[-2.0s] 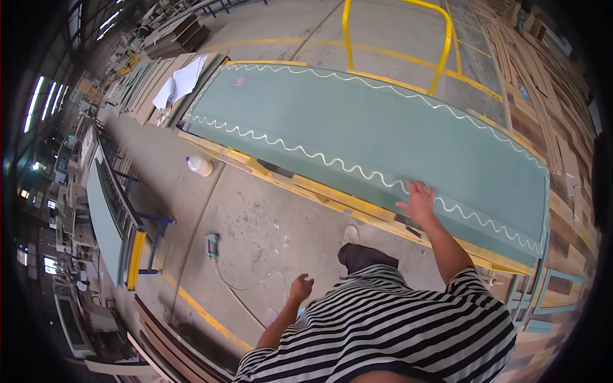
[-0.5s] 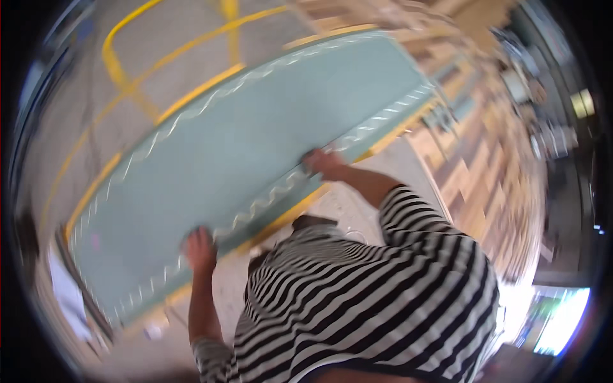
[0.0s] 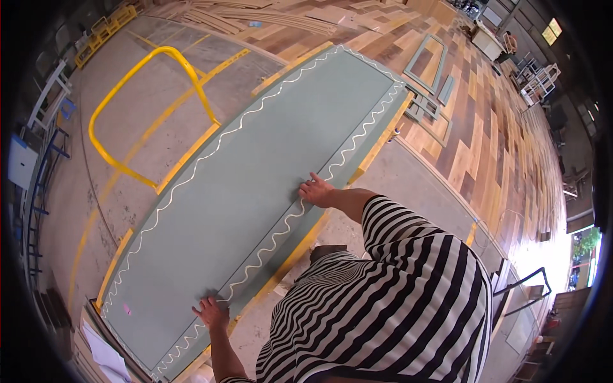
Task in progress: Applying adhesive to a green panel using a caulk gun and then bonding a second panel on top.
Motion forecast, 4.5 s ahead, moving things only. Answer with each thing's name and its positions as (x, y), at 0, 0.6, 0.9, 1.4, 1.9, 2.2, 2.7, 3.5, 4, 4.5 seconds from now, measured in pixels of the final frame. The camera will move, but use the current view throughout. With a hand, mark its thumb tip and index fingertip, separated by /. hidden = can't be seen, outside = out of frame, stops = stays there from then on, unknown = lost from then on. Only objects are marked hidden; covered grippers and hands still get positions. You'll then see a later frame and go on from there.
long green rectangular frame panel: (276, 237) (280, 226) (275, 229) (245, 264) (237, 259) (225, 280) (206, 307) (262, 361) (283, 382) (320, 363)
left hand: (227, 311)/(210, 299) (217, 316)/(204, 303) (211, 317)/(198, 301) (221, 315)/(200, 298) (197, 346)/(195, 334) (183, 346)/(173, 332) (165, 379)/(156, 362) outside outside outside
right hand: (313, 197)/(306, 193) (333, 184)/(334, 176) (348, 176)/(325, 177) (336, 159)/(316, 158) (329, 150)/(313, 150) (333, 148)/(318, 147) (371, 112)/(349, 114) (417, 134)/(398, 134) (441, 165)/(421, 161) (451, 179)/(443, 175)

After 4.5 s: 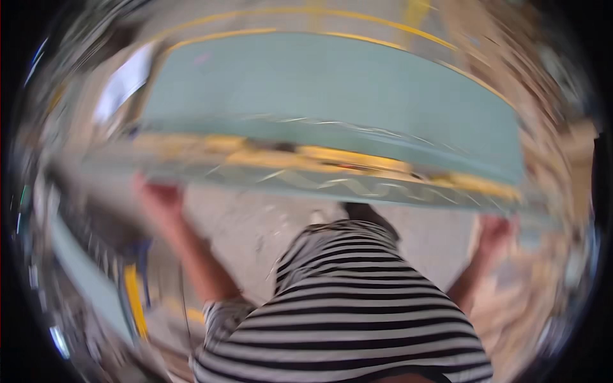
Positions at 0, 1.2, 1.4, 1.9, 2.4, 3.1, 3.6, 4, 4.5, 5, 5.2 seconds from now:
long green rectangular frame panel: (330, 184) (408, 197) (393, 191) (303, 106) (285, 53) (323, 36) (405, 38) (381, 111) (420, 134) (419, 141) (419, 143)
left hand: (141, 171)/(150, 165) (129, 167)/(141, 154) (122, 171)/(133, 158) (123, 112)/(143, 106) (142, 64)/(159, 68) (169, 48)/(145, 59) (296, 31)/outside (295, 7)/outside (302, 11)/outside (307, 31)/(317, 16) (310, 34)/(319, 21)
right hand: (512, 220)/(511, 210) (514, 220)/(505, 204) (512, 212)/(506, 204) (531, 167)/(517, 158) (531, 122)/(513, 122) (528, 104)/(511, 107) (521, 95)/(504, 102) (402, 142)/(423, 131) (381, 147)/(386, 122) (381, 149)/(384, 128) (382, 151)/(383, 131)

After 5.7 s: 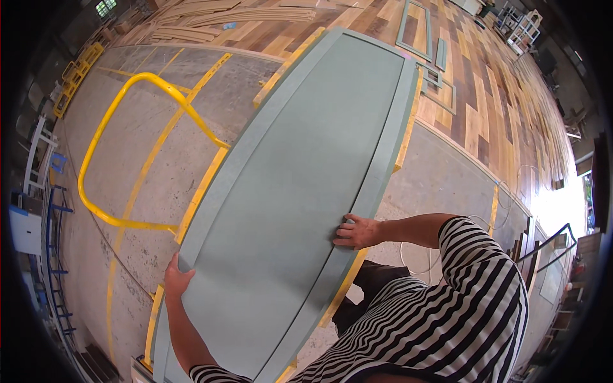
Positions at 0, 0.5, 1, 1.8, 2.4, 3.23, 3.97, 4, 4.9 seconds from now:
long green rectangular frame panel: (359, 215) (325, 275) (321, 292) (310, 307) (287, 316) (284, 303) (292, 304) (293, 304) (367, 178)
left hand: (193, 272)/(176, 252) (198, 266)/(184, 249) (204, 263)/(192, 248) (273, 285)/(250, 281) (277, 352)/(268, 346) (274, 346)/(266, 342) (277, 355)/(264, 349) (279, 356)/(266, 351) (395, 209)/(389, 215)
right hand: (354, 250)/(336, 242) (359, 247)/(337, 240) (362, 241)/(338, 233) (355, 243)/(330, 236) (340, 258)/(317, 254) (336, 256)/(314, 251) (344, 260)/(322, 251) (348, 261)/(328, 250) (465, 204)/(464, 208)

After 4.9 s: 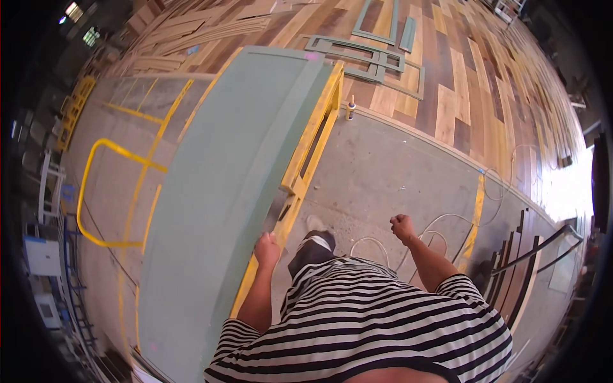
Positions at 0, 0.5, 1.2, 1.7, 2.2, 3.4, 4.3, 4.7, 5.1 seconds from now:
long green rectangular frame panel: (239, 206) (265, 146) (287, 93) (288, 87) (288, 89) (286, 92) (276, 107) (242, 237) (242, 237)
left hand: (274, 233)/(270, 238) (299, 109)/(295, 109) (311, 87)/(303, 76) (311, 90)/(303, 79) (311, 91)/(302, 81) (311, 92)/(303, 84) (314, 88)/(303, 77) (338, 201)/(322, 203) (339, 296)/(333, 304)
right hand: (391, 218)/(391, 223) (366, 130)/(368, 133) (323, 67)/(322, 63) (323, 69)/(321, 64) (323, 69)/(321, 65) (323, 72)/(322, 66) (325, 70)/(324, 65) (327, 84)/(325, 78) (308, 198)/(303, 196)

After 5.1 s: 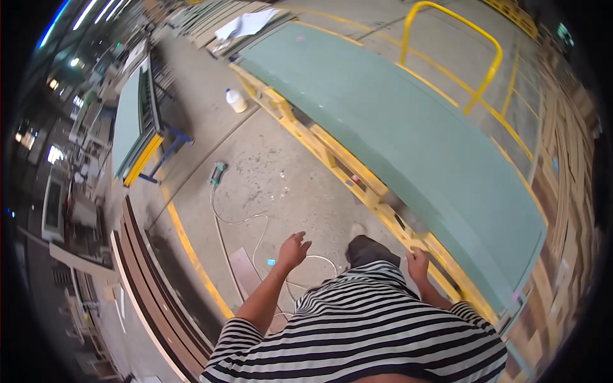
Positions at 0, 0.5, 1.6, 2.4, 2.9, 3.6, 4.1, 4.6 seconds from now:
long green rectangular frame panel: (383, 153) (383, 153) (295, 89) (294, 90) (292, 91) (296, 87) stops
white cloth rag: (223, 46) (223, 46) (223, 46) (223, 46) (223, 46) (226, 44) (221, 50) (233, 71)
left hand: (311, 244)/(305, 234) (237, 225)/(239, 229) (211, 99)/(212, 103) (244, 57)/(247, 56) (243, 57)/(246, 53) (229, 49)/(230, 43) (222, 52)/(221, 52) (233, 71)/(237, 71)
right hand: (410, 253)/(413, 249) (308, 108)/(311, 103) (254, 64)/(258, 58) (254, 64)/(256, 60) (254, 64)/(256, 60) (254, 65)/(257, 60) (231, 70)/(237, 69) (239, 70)/(243, 67)

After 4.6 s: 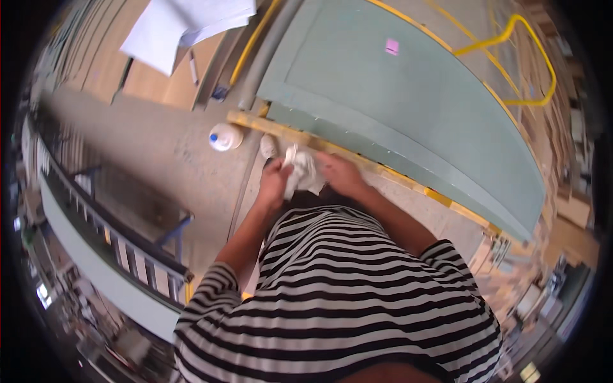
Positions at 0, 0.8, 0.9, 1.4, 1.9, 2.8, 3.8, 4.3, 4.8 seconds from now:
white cloth rag: (302, 170) (359, 146) (375, 166) (284, 121) (376, 156) (370, 148) (438, 180) (483, 221) (486, 207)
left hand: (290, 165)/(294, 159) (356, 149)/(355, 139) (364, 161)/(367, 153) (300, 128)/(298, 117) (384, 163)/(383, 154) (368, 146)/(357, 136) (434, 183)/(433, 174) (477, 221)/(478, 213) (485, 208)/(486, 200)
right hand: (323, 168)/(319, 153) (405, 145)/(390, 135) (405, 145)/(389, 135) (405, 146)/(390, 136) (430, 167)/(428, 152) (468, 194)/(466, 182) (484, 192)/(478, 185) (490, 194)/(488, 187) (511, 211)/(508, 208)

